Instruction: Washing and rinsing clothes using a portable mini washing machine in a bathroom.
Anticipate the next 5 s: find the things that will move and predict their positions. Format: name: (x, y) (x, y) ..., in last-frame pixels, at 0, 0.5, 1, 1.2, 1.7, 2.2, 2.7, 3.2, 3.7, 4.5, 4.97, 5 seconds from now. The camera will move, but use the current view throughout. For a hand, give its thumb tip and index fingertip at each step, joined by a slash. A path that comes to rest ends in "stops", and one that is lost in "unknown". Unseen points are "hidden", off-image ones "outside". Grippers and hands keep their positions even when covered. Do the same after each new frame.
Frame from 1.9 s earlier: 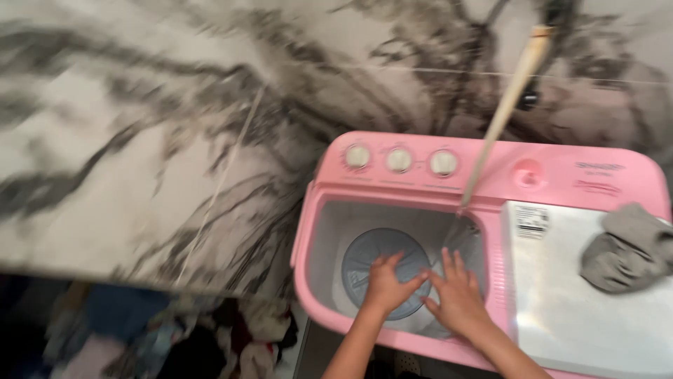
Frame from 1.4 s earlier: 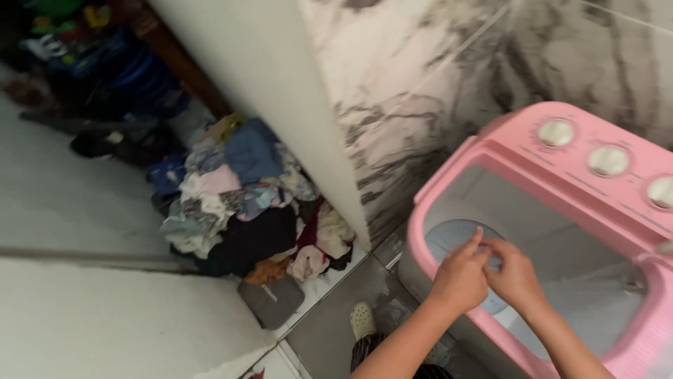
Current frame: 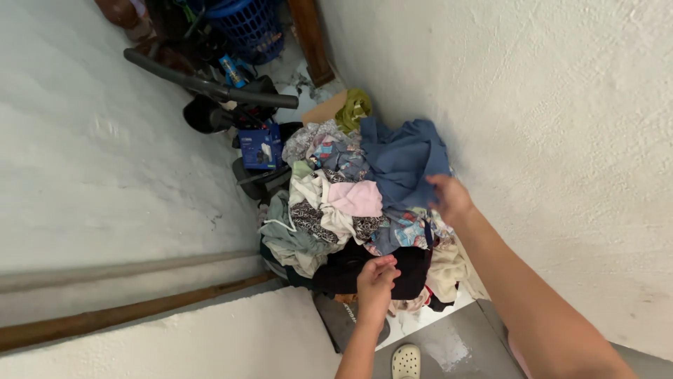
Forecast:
blue T-shirt: (406, 161) (462, 147) (519, 291) (535, 350) outside outside outside outside outside outside outside outside
left hand: (391, 268)/(392, 261) (424, 252)/(412, 236) (489, 256)/(514, 242) (535, 289)/(577, 282) outside outside outside outside outside outside outside outside
right hand: (427, 181)/(427, 174) (632, 158)/(545, 113) outside outside/(629, 316) outside outside outside outside outside outside outside outside

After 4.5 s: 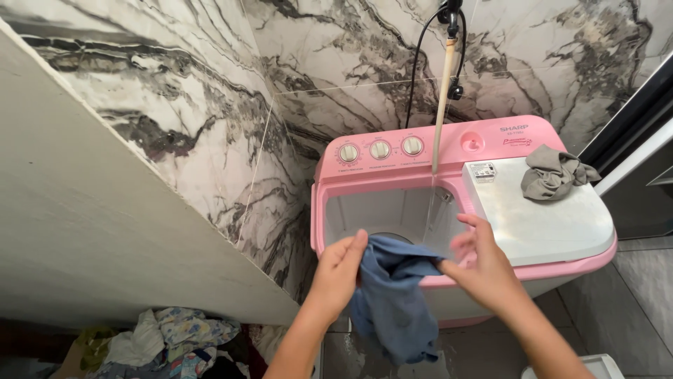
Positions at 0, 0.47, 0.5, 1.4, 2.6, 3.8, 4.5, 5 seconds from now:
blue T-shirt: (395, 295) (365, 292) (365, 293) (413, 208) (370, 286) (360, 312) (377, 296) (407, 302)
left hand: (375, 244)/(371, 264) (370, 219)/(380, 225) (368, 217)/(379, 223) (414, 329)/(399, 308) (354, 318)/(345, 205) (305, 301)/(301, 274) (347, 296)/(348, 249) (384, 303)/(371, 257)
right hand: (441, 267)/(437, 243) (421, 290)/(404, 276) (412, 293)/(397, 274) (486, 106)/(475, 124) (408, 364)/(397, 301) (444, 297)/(427, 272) (444, 268)/(466, 226) (444, 243)/(443, 236)

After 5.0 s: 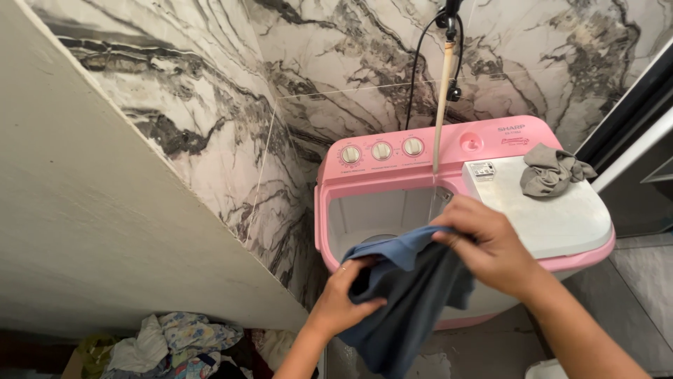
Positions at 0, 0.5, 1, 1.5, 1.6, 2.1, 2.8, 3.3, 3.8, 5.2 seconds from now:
blue T-shirt: (405, 295) (484, 272) (441, 264) (403, 252) (401, 256) (379, 273) (390, 252) hidden hidden hidden
grey cloth: (552, 172) (552, 172) (552, 172) (552, 172) (552, 172) (552, 172) (552, 172) (571, 175) outside outside
left hand: (382, 300)/(368, 255) (358, 261)/(354, 245) (347, 226)/(345, 198) (403, 264)/(387, 217) (420, 282)/(391, 219) (412, 294)/(406, 247) (521, 234)/(524, 213) (557, 210)/(554, 197) outside outside
right hand: (439, 237)/(437, 231) (561, 186)/(561, 179) (526, 214)/(529, 213) (397, 301)/(407, 258) (404, 271)/(406, 248) (411, 264)/(411, 243) (533, 226)/(530, 217) (620, 231)/(612, 224) outside outside

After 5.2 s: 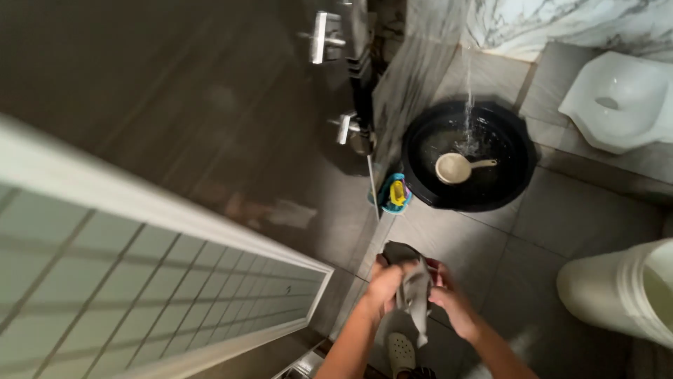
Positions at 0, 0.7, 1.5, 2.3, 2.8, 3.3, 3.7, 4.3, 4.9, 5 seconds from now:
grey cloth: (410, 286) (377, 260) (367, 190) (361, 192) (356, 191) (367, 208) (364, 208) (353, 202) (342, 195) (340, 195)
cream plastic water dipper: (454, 168) (454, 168) (454, 168) (430, 115) (408, 150) (346, 189) (343, 191) (360, 206) (426, 129) (413, 144)
left hand: (418, 263)/(417, 255) (365, 248)/(364, 253) (369, 206)/(366, 192) (371, 204)/(370, 207) (361, 203)/(366, 209) (374, 207)/(370, 208) (369, 213)/(365, 214) (365, 212)/(359, 213) (358, 211)/(356, 204) (356, 208)/(351, 205)
right hand: (428, 288)/(425, 263) (411, 218)/(408, 197) (423, 169)/(423, 170) (433, 135)/(444, 132) (418, 165)/(420, 168) (364, 197)/(362, 194) (363, 197)/(363, 196) (372, 194)/(370, 192) (423, 154)/(427, 150) (421, 159)/(425, 160)

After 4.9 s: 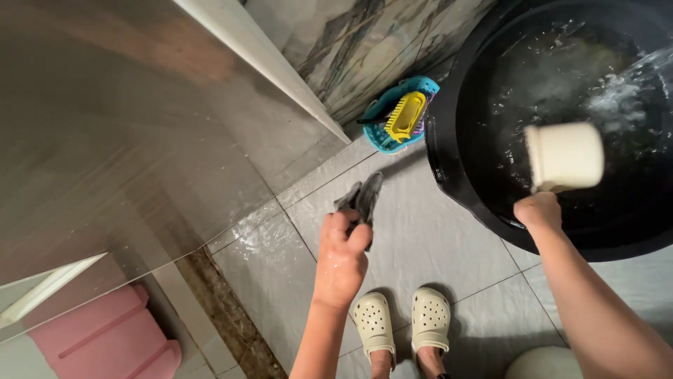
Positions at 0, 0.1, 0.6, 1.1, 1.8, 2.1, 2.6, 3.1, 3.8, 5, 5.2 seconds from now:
grey cloth: (361, 202) (357, 205) (351, 211) (339, 237) (371, 224) (372, 261) outside (448, 377) outside outside outside
cream plastic water dipper: (564, 157) (520, 156) (488, 175) (364, 190) (453, 200) (533, 207) outside outside outside hidden hidden
left hand: (358, 244)/(367, 233) (359, 237)/(358, 232) (361, 226)/(345, 217) (361, 234)/(347, 218) (369, 237)/(361, 229) (378, 261)/(366, 254) (365, 287)/(399, 300) (385, 315)/(521, 357) outside outside outside
right hand: (525, 196)/(537, 196) (515, 202)/(517, 207) (448, 233)/(449, 242) (362, 257)/(372, 246) (418, 265)/(423, 258) (468, 238)/(484, 228) outside (531, 348)/(505, 226) unknown

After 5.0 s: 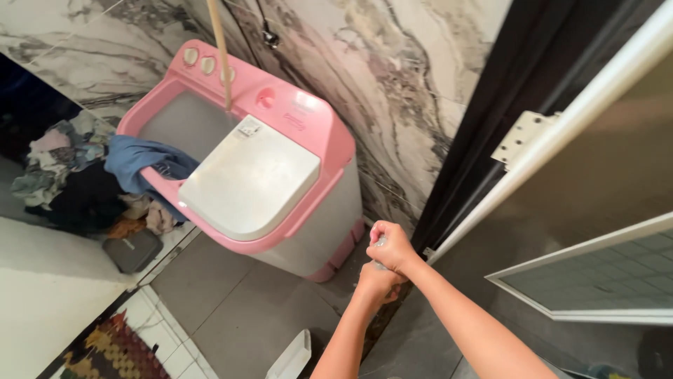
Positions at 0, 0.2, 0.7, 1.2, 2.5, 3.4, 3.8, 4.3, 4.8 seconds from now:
grey cloth: (380, 256) (371, 244) (383, 197) (388, 194) (389, 163) (225, 48) outside outside outside
left hand: (408, 279)/(401, 275) (395, 250)/(388, 251) (400, 209)/(395, 214) (417, 216)/(413, 213) (407, 177)/(380, 163) (217, 66)/(219, 44) (95, 11)/outside outside outside
right hand: (370, 251)/(375, 244) (362, 227)/(371, 223) (370, 186)/(367, 178) (365, 191)/(380, 192) (386, 126)/(379, 132) (240, 8)/(240, 17) outside outside outside

